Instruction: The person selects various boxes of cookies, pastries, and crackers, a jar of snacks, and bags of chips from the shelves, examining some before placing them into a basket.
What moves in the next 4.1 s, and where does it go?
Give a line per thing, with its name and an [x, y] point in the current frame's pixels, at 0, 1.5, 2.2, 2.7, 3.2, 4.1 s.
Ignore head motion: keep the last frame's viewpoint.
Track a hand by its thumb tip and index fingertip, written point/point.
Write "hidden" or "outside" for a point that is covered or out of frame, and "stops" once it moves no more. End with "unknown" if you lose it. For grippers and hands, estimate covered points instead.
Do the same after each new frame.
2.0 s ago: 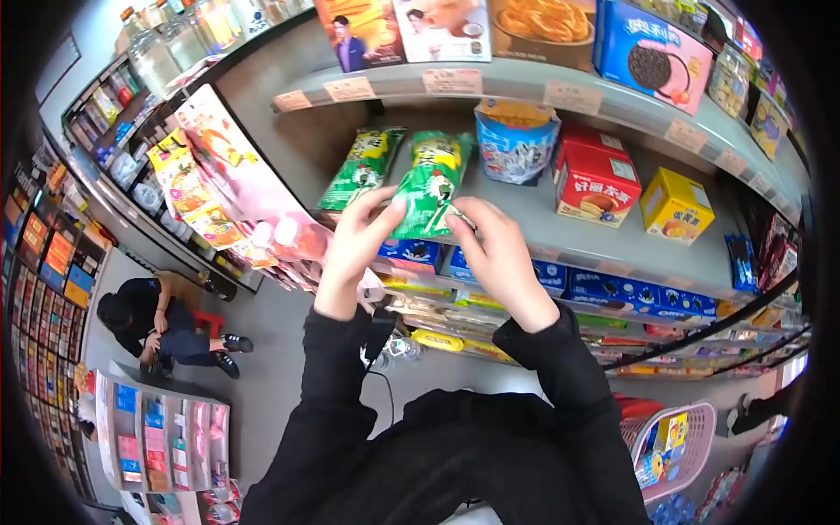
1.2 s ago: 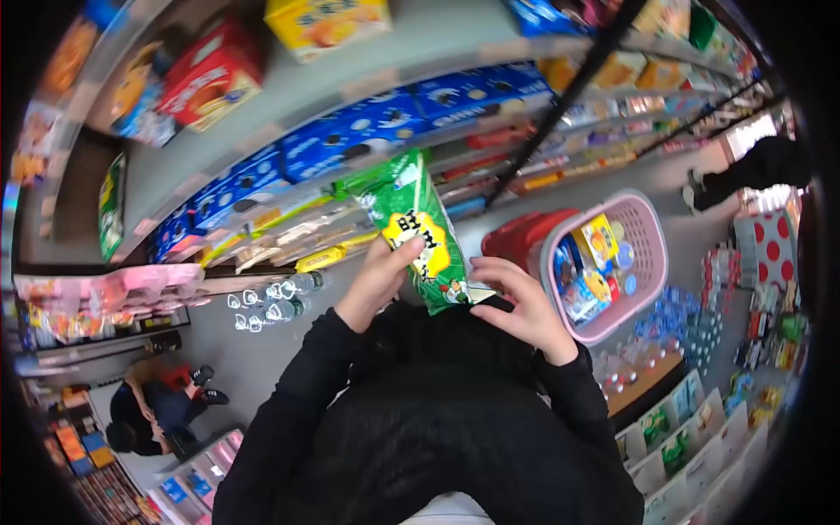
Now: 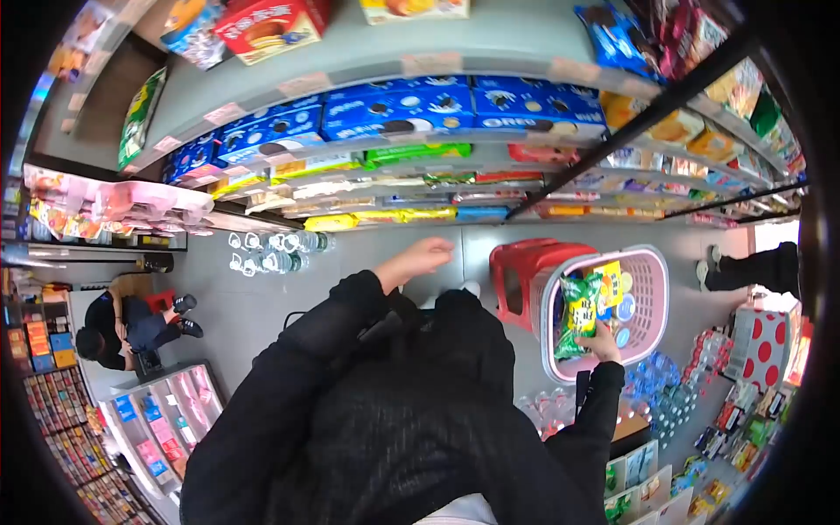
blue Oreo box with English logo: [538, 108] [538, 108] [541, 114] [530, 112] [477, 162] [409, 276]
left hand: [451, 257]/[453, 249] [303, 201]/[311, 177] [478, 110]/[486, 87] [483, 128]/[480, 82] [421, 182]/[437, 123] [355, 250]/[368, 246]
right hand: [577, 341]/[583, 319] [402, 199]/[396, 170] [524, 126]/[523, 90] [536, 130]/[533, 88] [494, 189]/[495, 124] [467, 299]/[470, 287]

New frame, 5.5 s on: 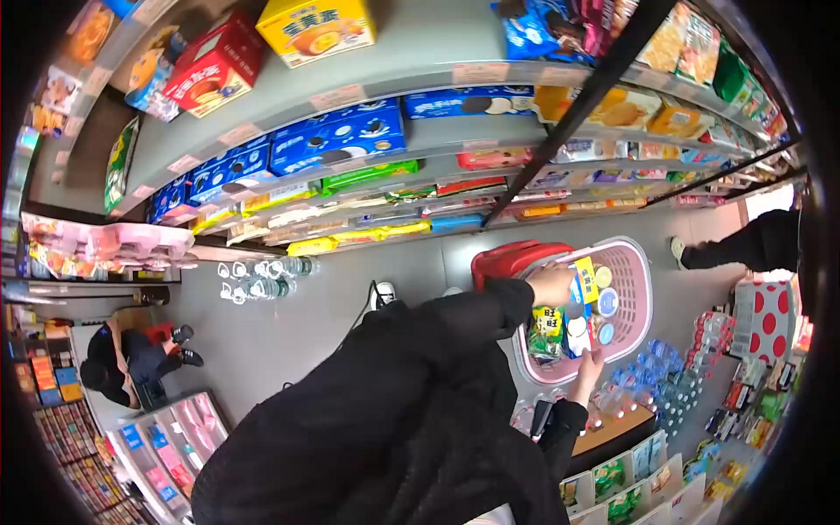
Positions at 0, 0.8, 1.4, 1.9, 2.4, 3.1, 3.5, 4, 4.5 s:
blue Oreo box: [337, 136] [334, 143] [337, 142] [340, 139] [400, 192] [597, 315] [593, 304] stops
left hand: [561, 291]/[569, 279] [278, 187]/[266, 162] [285, 191]/[268, 164] [280, 186]/[274, 160] [320, 209]/[313, 175] [557, 305]/[570, 273] [499, 290]/[505, 276] [316, 228]/[321, 209] [203, 211]/[187, 201]
right hand: [584, 349]/[593, 342] [385, 152]/[405, 125] [383, 150]/[409, 126] [386, 146]/[406, 120] [455, 223]/[488, 199] [616, 360]/[609, 352] [608, 336]/[601, 338] [520, 243]/[532, 218] [266, 195]/[267, 167]

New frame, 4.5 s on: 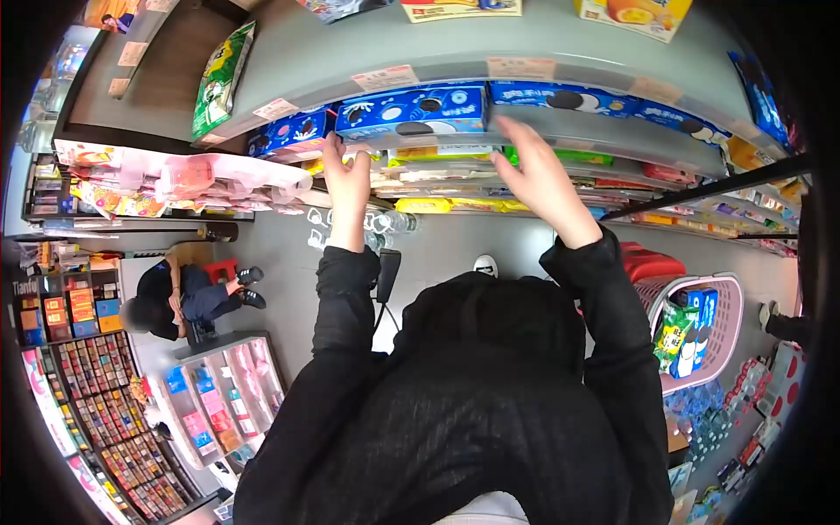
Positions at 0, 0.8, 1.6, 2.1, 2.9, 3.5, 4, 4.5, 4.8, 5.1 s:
light blue and white Oreo box: [411, 112] [420, 129] [697, 316] [732, 339] [713, 316] stops
blue and pink Oreo box: [289, 135] [289, 135] [289, 135] [289, 135] [289, 135] [289, 135] [290, 141] [290, 141] [294, 140] [336, 132]
left hand: [362, 151]/[331, 134] [354, 156]/[324, 131] [692, 290]/[699, 257] [737, 322]/[739, 300] [640, 252]/[645, 236] [320, 171]/[309, 159] [306, 163]/[285, 140] [301, 166]/[285, 141] [298, 171]/[273, 152] [307, 173]/[280, 165]
right hand: [498, 156]/[502, 119] [504, 167]/[519, 137] [702, 365]/[712, 356] [725, 382]/[723, 376] [713, 327]/[723, 321] [463, 181]/[451, 146] [335, 146]/[329, 113] [326, 145]/[327, 114] [322, 141]/[322, 108] [387, 141]/[394, 97]

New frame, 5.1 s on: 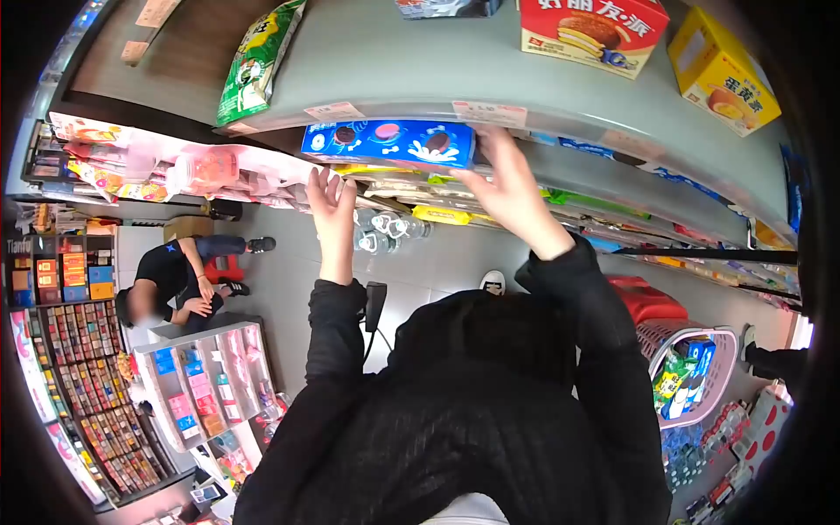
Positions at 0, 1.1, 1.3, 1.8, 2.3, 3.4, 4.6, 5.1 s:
blue and pink Oreo box: [388, 143] [673, 351] [700, 372] [708, 380] [711, 372] stops
red cracker packet: [697, 229] [697, 229] [697, 229] [697, 229] [697, 229] [693, 235] [661, 297] [699, 371]
left hand: [350, 184]/[317, 168] [682, 323]/[681, 304] [718, 352]/[718, 336] [728, 360]/[729, 351] [720, 351]/[726, 338] [612, 279]/[617, 269] [657, 294]/[655, 283] [720, 366]/[719, 350]
right hand: [457, 172]/[473, 124] [691, 390]/[690, 379] [708, 409]/[706, 400] [703, 411]/[705, 409] [703, 403]/[711, 401] [683, 223]/[671, 229] [672, 354]/[664, 347] [701, 396]/[699, 385]

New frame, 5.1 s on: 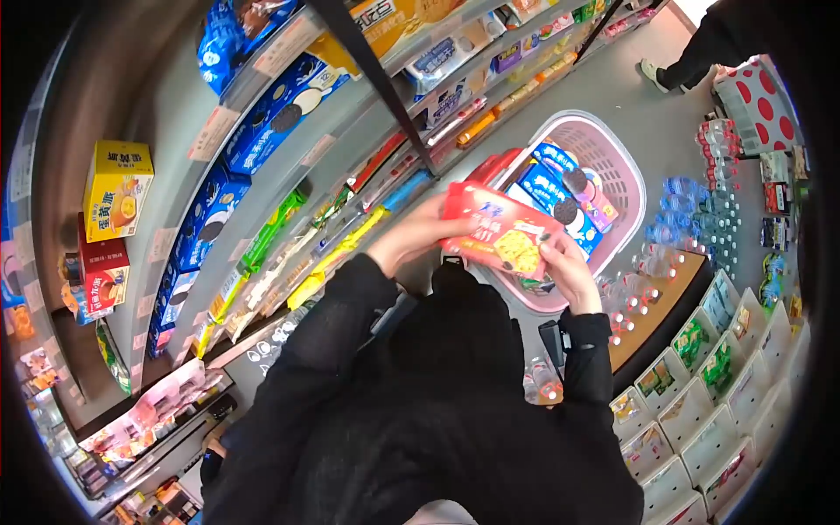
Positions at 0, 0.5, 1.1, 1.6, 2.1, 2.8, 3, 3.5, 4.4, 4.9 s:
red cracker packet: [500, 232] [614, 153] [591, 156] [591, 158] [591, 158] [591, 158] [591, 158] [591, 158] hidden hidden
green egg roll packet: [273, 230] [273, 230] [273, 230] [273, 230] [274, 235] [288, 238] [329, 246] [542, 185] [597, 165] [592, 163]
left hand: [478, 223]/[481, 197] [594, 139]/[586, 112] [484, 183]/[487, 173] [310, 260]/[308, 243] [257, 268]/[246, 255] [265, 272]/[251, 258] [296, 281]/[286, 261] [485, 204]/[477, 173] [538, 190]/[537, 157] [309, 279]/[310, 261]
right hand: [541, 246]/[534, 233] [633, 185]/[644, 169] [602, 182]/[608, 162] [525, 151]/[527, 128] [296, 197]/[298, 183] [318, 239]/[332, 235] [370, 268]/[384, 260] [582, 243]/[594, 223] [630, 200]/[641, 193] [580, 182]/[600, 162]

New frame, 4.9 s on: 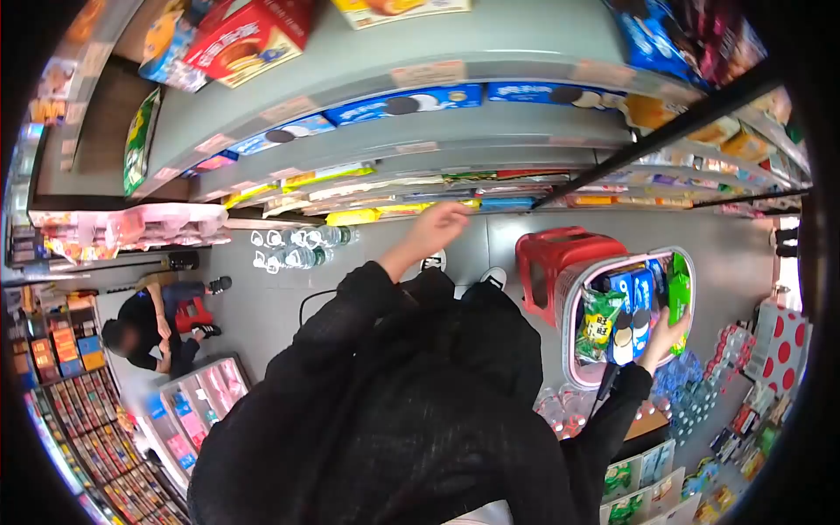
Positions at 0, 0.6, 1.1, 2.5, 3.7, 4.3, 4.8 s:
white and yellow egg roll packet: [327, 175] [326, 177] [328, 177] [651, 323] stops
left hand: [458, 228]/[469, 213] [287, 194]/[275, 184] [287, 183]/[289, 179] [644, 311]/[653, 283] [346, 312]/[356, 300] [362, 329]/[376, 312] [536, 365]/[547, 344]
right hand: [667, 307]/[686, 304] [367, 191]/[370, 169] [347, 175]/[357, 157] [629, 371]/[630, 367] [404, 369]/[416, 345] [452, 390]/[466, 365] [589, 409]/[597, 392]

